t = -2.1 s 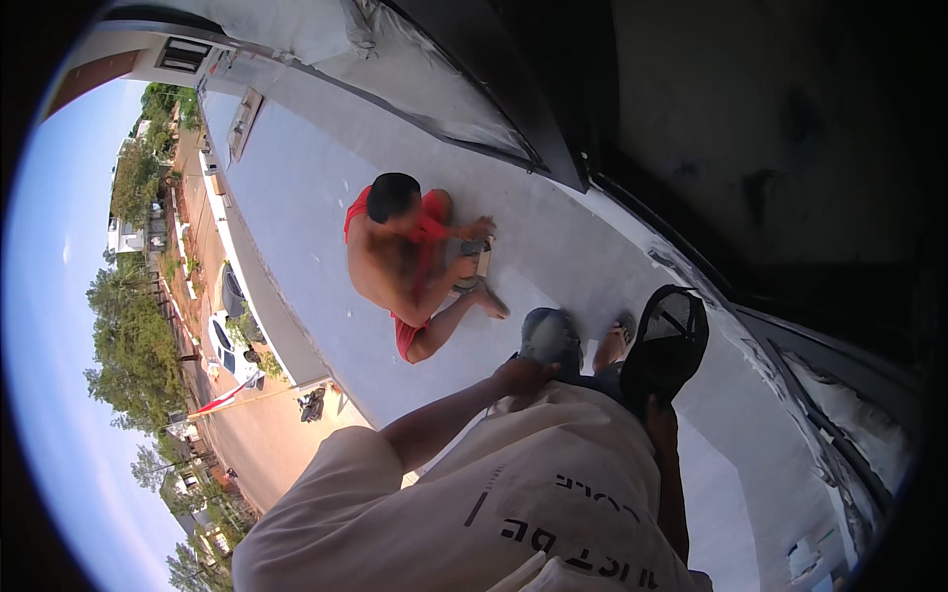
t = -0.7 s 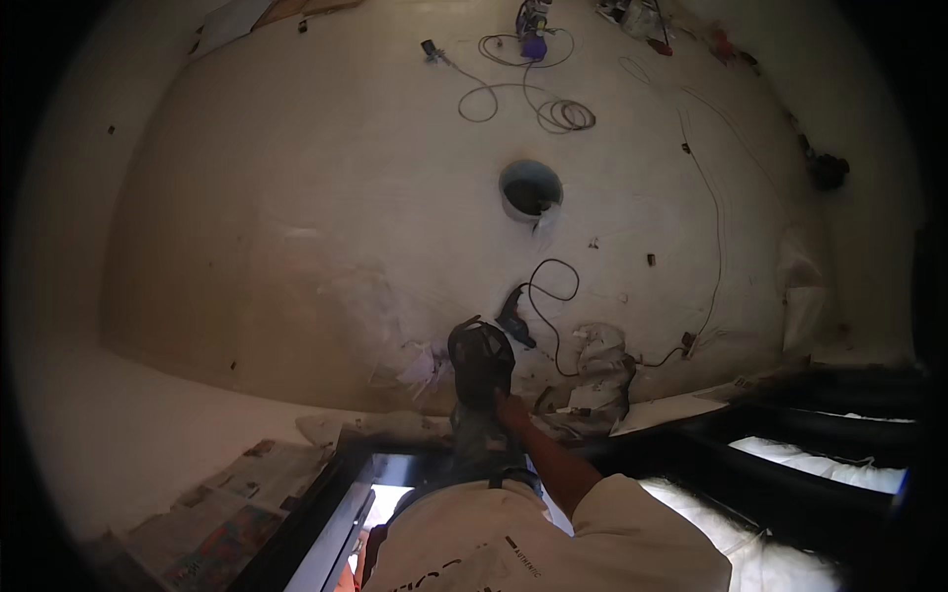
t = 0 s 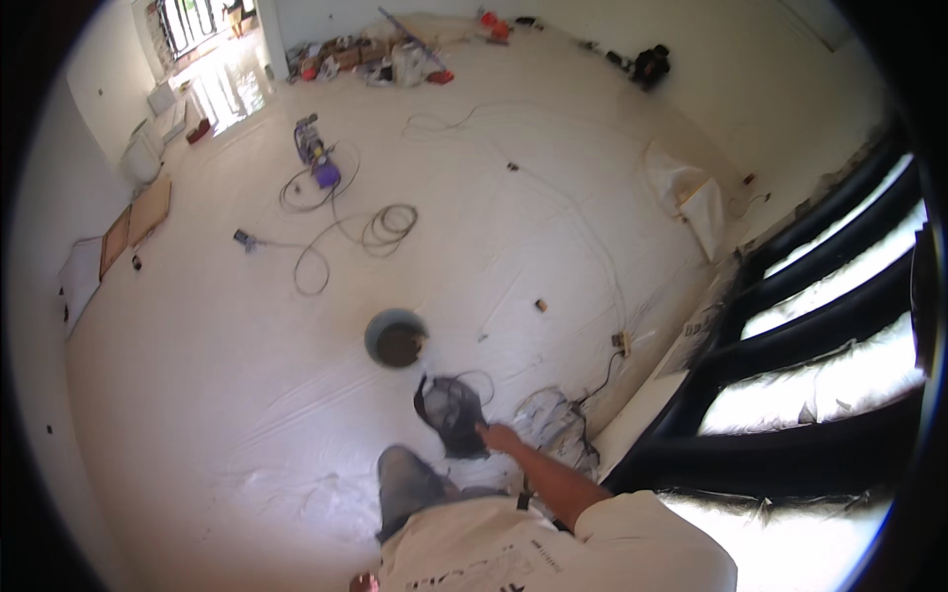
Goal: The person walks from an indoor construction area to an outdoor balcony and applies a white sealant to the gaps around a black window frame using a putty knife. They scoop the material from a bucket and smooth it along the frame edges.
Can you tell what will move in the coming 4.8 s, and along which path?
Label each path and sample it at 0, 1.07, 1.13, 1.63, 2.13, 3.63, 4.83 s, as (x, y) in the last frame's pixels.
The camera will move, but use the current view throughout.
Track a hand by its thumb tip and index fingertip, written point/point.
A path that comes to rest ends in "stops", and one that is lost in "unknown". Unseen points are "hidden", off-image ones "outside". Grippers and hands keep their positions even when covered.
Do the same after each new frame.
black mesh baseball cap: (452, 413) (575, 327) (587, 294) (566, 199) (553, 217) (467, 36) (562, 68)
right hand: (476, 426)/(490, 436) (591, 314)/(586, 330) (597, 277)/(592, 289) (574, 178)/(579, 180) (557, 180)/(557, 188) (485, 15)/(485, 20) (564, 45)/(562, 49)

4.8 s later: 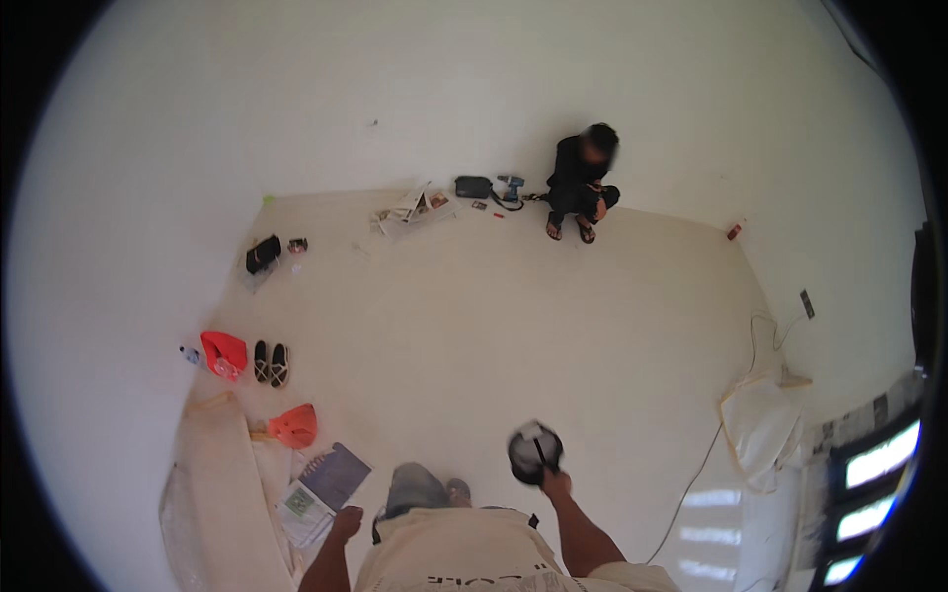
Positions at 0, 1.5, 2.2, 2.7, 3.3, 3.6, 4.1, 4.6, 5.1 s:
black mesh baseball cap: (535, 453) hidden hidden (507, 210) (507, 210) (507, 210) (507, 210) hidden hidden
left hand: (365, 518)/(359, 515) (527, 401)/(532, 403) (588, 435)/(584, 434) (597, 472)/(587, 470) (618, 375)/(598, 348) (422, 362)/(389, 343) (510, 422)/(502, 411) outside outside
right hand: (544, 467)/(548, 478) (432, 302)/(430, 305) (434, 402)/(428, 396) outside outside (688, 571)/(685, 570) (655, 567)/(652, 564) outside outside

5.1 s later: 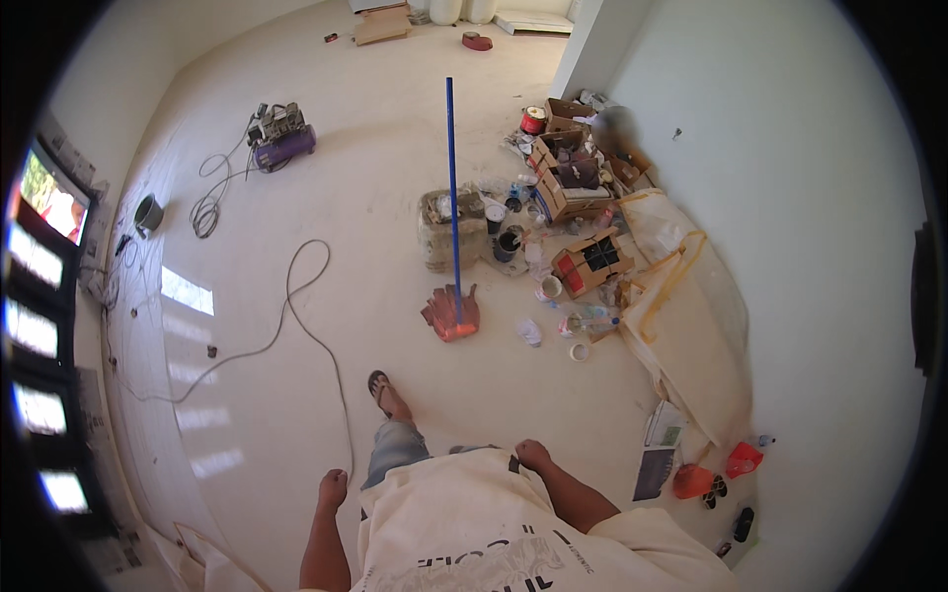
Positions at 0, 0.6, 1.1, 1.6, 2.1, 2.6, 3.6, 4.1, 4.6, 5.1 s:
wide putty-smeared metal scraper plate: (443, 207) (443, 207) (443, 207) (437, 215) (227, 225) (167, 197) (320, 23) outside outside outside
small putty knife: hidden hidden hidden hidden (277, 251) (261, 235) (337, 59) (365, 22) outside outside
left hand: (344, 472)/(342, 472) (306, 331)/(307, 335) (307, 368)/(306, 381) (318, 325)/(320, 335) (244, 255)/(263, 250) (173, 237)/(186, 219) (312, 42)/(337, 51) (327, 10)/(345, 17) outside outside
right hand: (516, 445)/(519, 450) (441, 282)/(437, 288) (450, 231)/(460, 246) (443, 235)/(449, 245) (268, 239)/(271, 243) (256, 230)/(261, 230) (337, 56)/(342, 60) (365, 20)/(366, 23) outside/(368, 0) outside

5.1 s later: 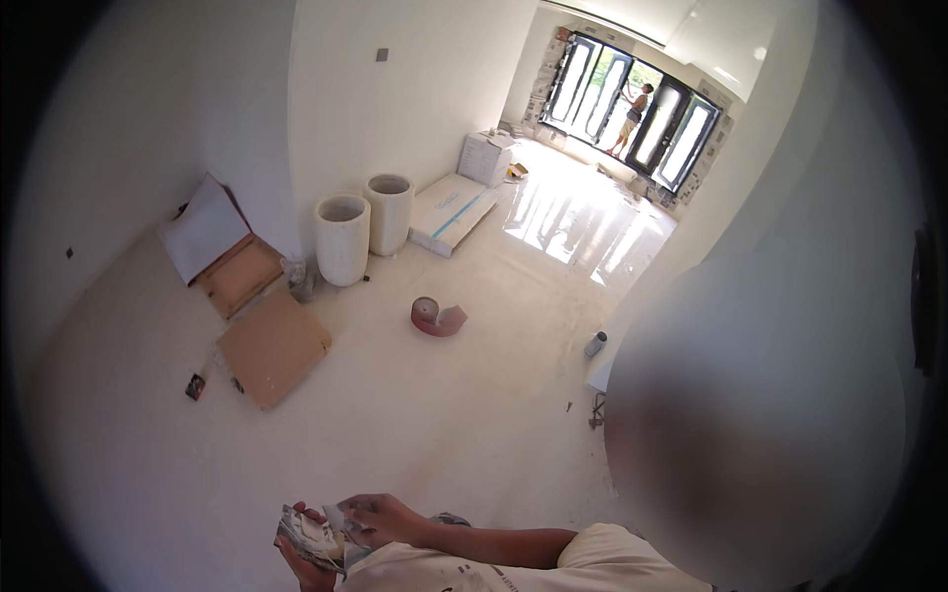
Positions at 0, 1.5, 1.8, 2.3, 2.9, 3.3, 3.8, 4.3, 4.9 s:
wide putty-smeared metal scraper plate: (310, 537) outside outside outside hidden hidden hidden hidden hidden
small putty knife: (347, 518) (144, 577) outside hidden hidden hidden hidden hidden hidden
left hand: (273, 534)/(297, 508) outside unknown
right hand: (351, 518)/(342, 516) (144, 575)/(148, 582) outside unknown

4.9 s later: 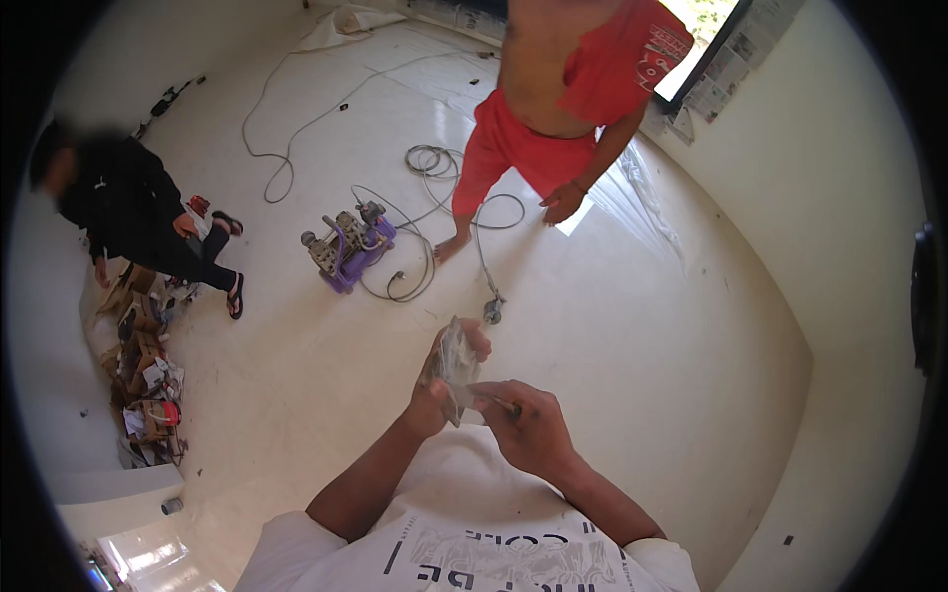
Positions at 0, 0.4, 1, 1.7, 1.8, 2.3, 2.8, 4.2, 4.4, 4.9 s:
wide putty-smeared metal scraper plate: (450, 370) (459, 380) (467, 380) (511, 378) (495, 384) (460, 446) (471, 524) (620, 230) (632, 207) (650, 124)
small putty knife: (483, 397) (545, 380) (542, 365) (539, 350) (529, 349) (546, 423) (539, 506) hidden hidden hidden
left hand: (437, 383)/(473, 320) (425, 347)/(463, 337) (444, 360)/(460, 346) (487, 379)/(481, 359) (466, 391)/(462, 367) (427, 464)/(429, 437) (462, 543)/(460, 516) (548, 340)/(550, 344) (544, 386)/(539, 389) (537, 278)/(535, 284)
right hand: (484, 404)/(478, 389) (558, 377)/(546, 367) (513, 389)/(497, 368) (552, 367)/(538, 343) (545, 362)/(528, 343) (524, 416)/(507, 421) (517, 507)/(503, 514) (637, 254)/(625, 261) (644, 230)/(631, 236) (659, 138)/(650, 145)

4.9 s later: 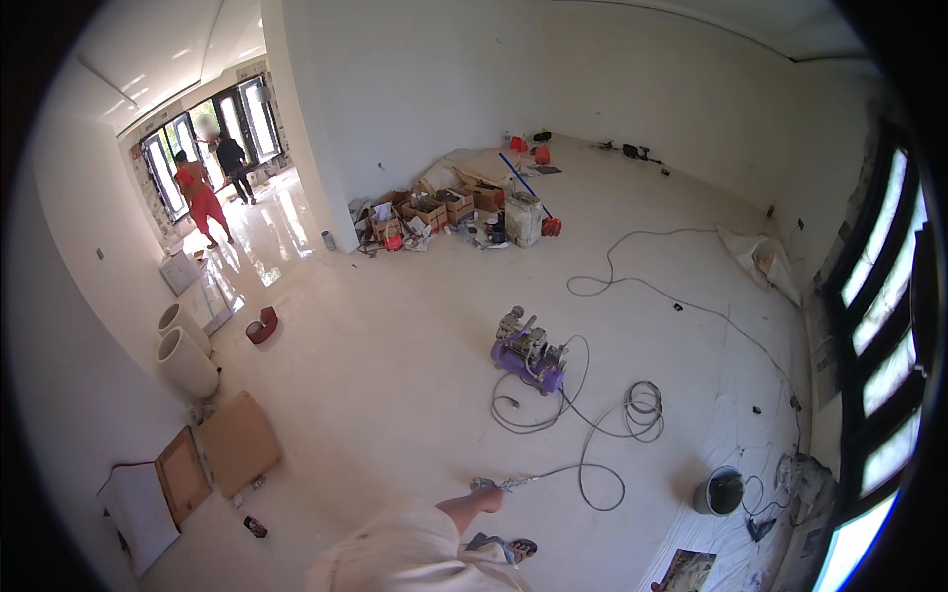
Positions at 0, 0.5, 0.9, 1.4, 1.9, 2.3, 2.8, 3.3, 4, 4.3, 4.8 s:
wide putty-smeared metal scraper plate: (687, 573) (751, 558) (784, 539) (817, 536) (814, 579) hidden hidden hidden hidden hidden hidden
small putty knife: hidden hidden hidden (796, 562) (797, 587) hidden hidden hidden hidden hidden hidden
left hand: (497, 502)/(494, 503) (639, 559)/(629, 559) (553, 584)/(539, 587) (688, 496)/(679, 500) (767, 533)/(759, 531) (797, 559)/(789, 558) unknown
right hand: (665, 589)/(655, 583) (735, 575)/(728, 573) (774, 555)/(765, 556) (811, 548)/(801, 548) (810, 581)/(803, 579) unknown

